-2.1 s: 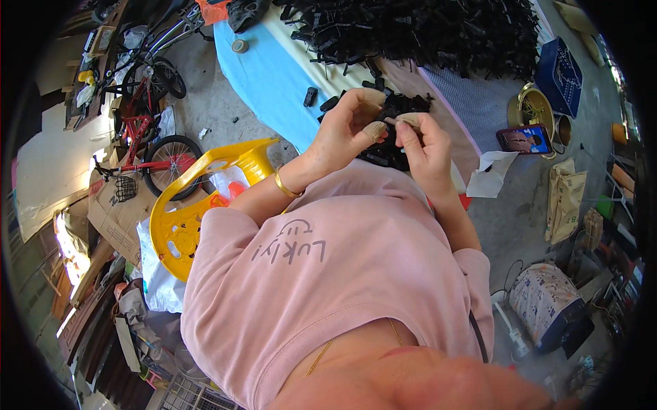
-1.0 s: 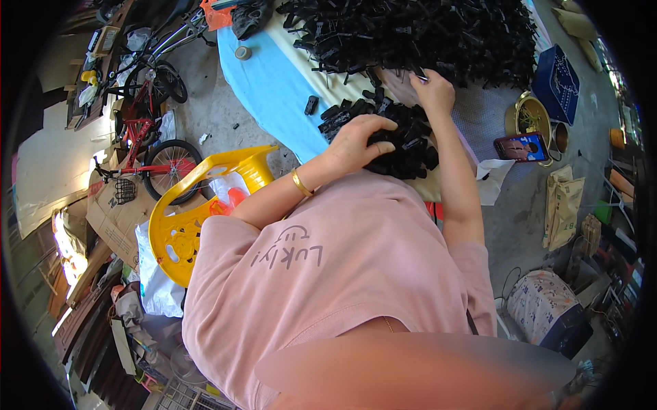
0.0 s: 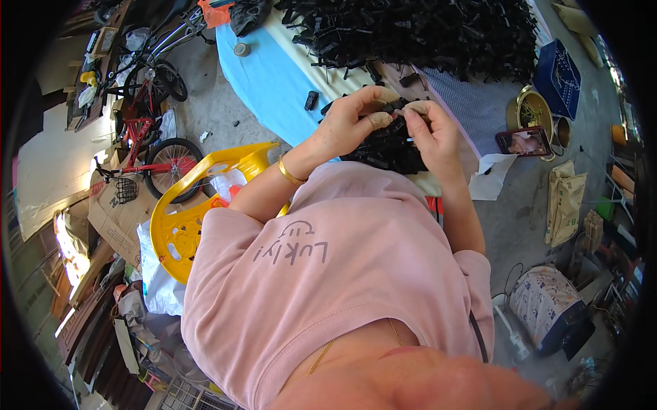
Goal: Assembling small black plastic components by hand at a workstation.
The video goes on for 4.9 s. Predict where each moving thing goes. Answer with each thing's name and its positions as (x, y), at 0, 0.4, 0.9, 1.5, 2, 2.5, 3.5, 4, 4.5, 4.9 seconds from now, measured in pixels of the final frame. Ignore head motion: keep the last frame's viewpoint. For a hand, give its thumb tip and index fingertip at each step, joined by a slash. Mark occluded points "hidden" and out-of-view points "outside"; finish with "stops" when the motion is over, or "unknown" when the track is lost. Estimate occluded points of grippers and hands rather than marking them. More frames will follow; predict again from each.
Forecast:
small metal blade tool: (404, 114) (400, 113) (401, 111) (406, 120) (396, 118) (417, 85) (396, 104) (388, 114) (392, 122) (404, 116)
small black plastic part: (395, 106) (391, 108) (387, 98) (390, 118) (384, 115) hidden hidden hidden hidden hidden
small black plastic part: (410, 79) (410, 79) (410, 79) (410, 79) (410, 79) (408, 80) (381, 96) (373, 109) (367, 100) (387, 118)
left hand: (390, 123)/(395, 99) (392, 120)/(391, 100) (386, 113)/(388, 92) (396, 137)/(403, 109) (386, 128)/(388, 106) (389, 132)/(391, 102) (387, 111)/(381, 82) (378, 115)/(379, 102) (360, 88)/(376, 84) (381, 124)/(393, 105)
right hand: (409, 114)/(407, 110) (402, 113)/(396, 116) (396, 113)/(393, 112) (391, 121)/(399, 115) (393, 122)/(386, 124) (412, 85)/(409, 74) (394, 102)/(388, 105) (385, 110)/(380, 118) (390, 125)/(396, 116) (387, 124)/(396, 119)

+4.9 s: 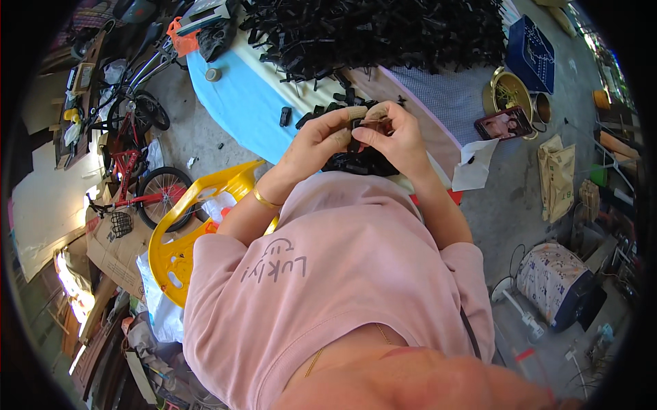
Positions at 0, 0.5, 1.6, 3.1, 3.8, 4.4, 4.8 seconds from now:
small metal blade tool: (374, 121) (361, 123) (356, 66) (354, 117) (357, 118) (380, 129) (382, 134)
small black plastic part: hidden hidden (346, 75) (347, 110) (340, 118) (359, 144) (363, 150)
left hand: (351, 132)/(362, 111) (354, 129)/(351, 107) (344, 124)/(340, 104) (346, 126)/(350, 96) (349, 127)/(348, 110) (343, 170)/(361, 111) (353, 160)/(361, 140)
right hand: (357, 131)/(366, 125) (366, 123)/(358, 129) (355, 69)/(361, 67) (356, 118)/(355, 120) (355, 119)/(350, 122) (369, 141)/(370, 132) (373, 147)/(371, 137)

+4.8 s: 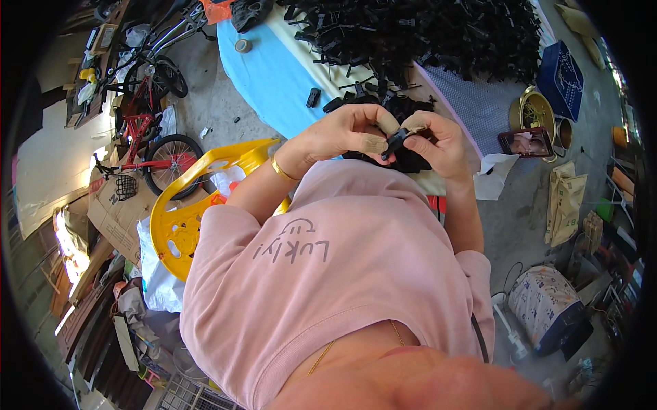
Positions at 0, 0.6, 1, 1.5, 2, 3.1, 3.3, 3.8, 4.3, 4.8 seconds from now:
small metal blade tool: (415, 130) (395, 118) (399, 122) (415, 84) (405, 92) (393, 111) (394, 112) (415, 122) (415, 114) (417, 115)
small black plastic part: (394, 142) (377, 114) (382, 117) hidden hidden hidden hidden hidden hidden hidden
small black plastic part: hidden hidden hidden (403, 82) (388, 94) (375, 110) (374, 110) hidden hidden hidden
left hand: (385, 151)/(393, 133) (384, 125)/(387, 101) (388, 126)/(390, 109) (382, 128)/(383, 108) (377, 102)/(371, 72) (386, 118)/(382, 105) (387, 118)/(385, 99) (388, 136)/(411, 111) (354, 89)/(353, 80) (348, 79)/(350, 60)
right hand: (404, 142)/(404, 131) (403, 120)/(398, 121) (398, 125)/(392, 127) (414, 90)/(414, 82) (404, 98)/(404, 92) (392, 113)/(382, 110) (396, 112)/(386, 111) (401, 122)/(404, 115) (411, 116)/(415, 110) (411, 118)/(415, 110)

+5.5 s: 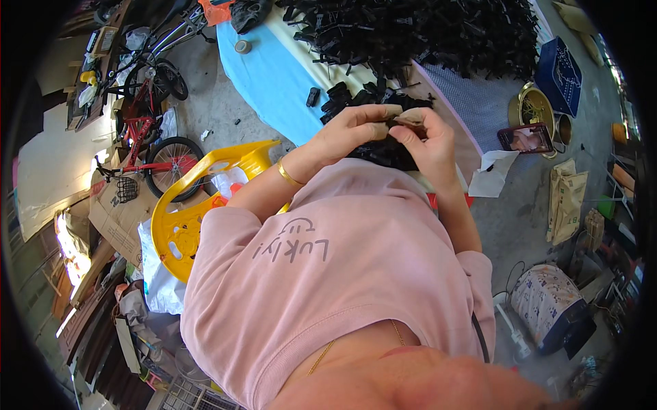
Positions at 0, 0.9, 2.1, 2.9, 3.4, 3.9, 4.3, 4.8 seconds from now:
small metal blade tool: (408, 123) (395, 118) (418, 128) (393, 121) (394, 124) (390, 125) (387, 121) (408, 115)
small black plastic part: (392, 123) (387, 113) (381, 108) (385, 115) (380, 122) hidden hidden hidden
small black plastic part: hidden hidden hidden hidden hidden (341, 88) (375, 96) (392, 111)
left hand: (387, 125)/(399, 109) (389, 128)/(384, 102) (375, 98)/(391, 87) (388, 127)/(393, 106) (388, 130)/(389, 114) (342, 92)/(339, 75) (376, 101)/(377, 87) (390, 124)/(394, 97)
right hand: (391, 132)/(397, 123) (402, 118)/(396, 120) (405, 131)/(413, 123) (399, 123)/(390, 124) (394, 125)/(387, 124) (397, 127)/(397, 121) (382, 125)/(388, 117) (397, 116)/(399, 112)

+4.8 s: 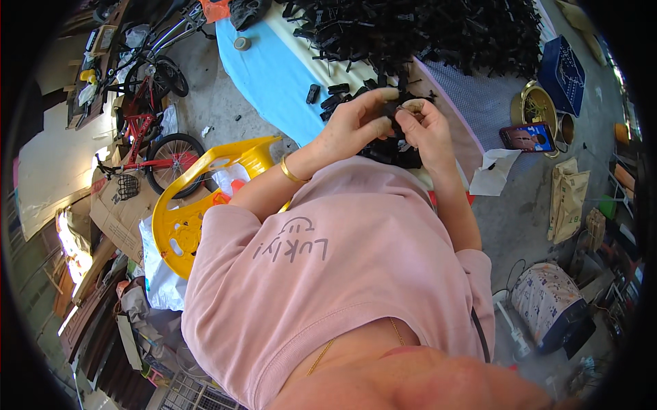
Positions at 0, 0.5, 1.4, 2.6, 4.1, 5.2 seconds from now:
small metal blade tool: (409, 113) (401, 115) hidden (417, 118) (430, 119) (405, 105)
small black plastic part: hidden hidden (401, 70) (406, 116) (400, 98) (389, 101)
left hand: (390, 123)/(395, 95) (388, 118)/(387, 103) (364, 104)/(363, 91) (405, 132)/(400, 108) (398, 87)/(410, 83) (396, 112)/(398, 98)
right hand: (398, 114)/(400, 109) (398, 116)/(392, 118) (400, 78)/(412, 67) (419, 120)/(412, 119) (417, 119)/(426, 107) (404, 106)/(394, 110)

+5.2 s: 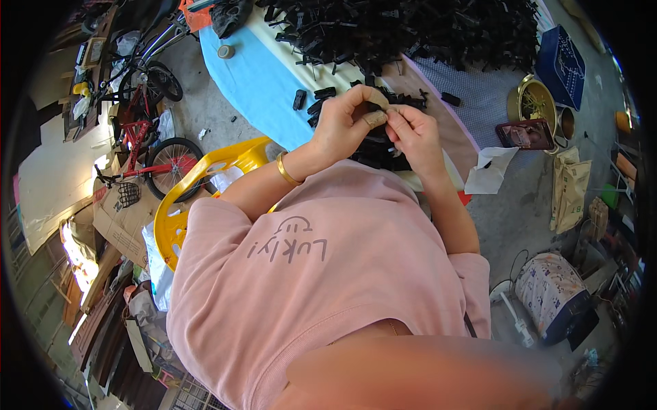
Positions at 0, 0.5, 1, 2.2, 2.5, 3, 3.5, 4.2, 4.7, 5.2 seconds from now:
small metal blade tool: (390, 111) (397, 60) (387, 101) (382, 115) (395, 114) (410, 129) (390, 123) (393, 73) (407, 65) (387, 92)
small black plastic part: hidden (391, 59) (373, 86) (369, 111) (379, 123) (389, 143) (375, 118) hidden hidden hidden
left hand: (381, 119)/(383, 103) (374, 125)/(377, 102) (367, 96)/(383, 71) (376, 123)/(377, 96) (380, 134)/(393, 88) (382, 151)/(388, 138) (383, 130)/(380, 112) (370, 120)/(369, 101) (374, 107)/(362, 59) (378, 99)/(375, 72)
right hand: (389, 112)/(380, 116) (400, 63)/(401, 58) (388, 106)/(389, 98) (387, 114)/(384, 112) (383, 123)/(389, 112) (400, 135)/(398, 123) (396, 125)/(389, 125) (387, 80)/(388, 67) (395, 69)/(400, 64) (395, 94)/(387, 93)

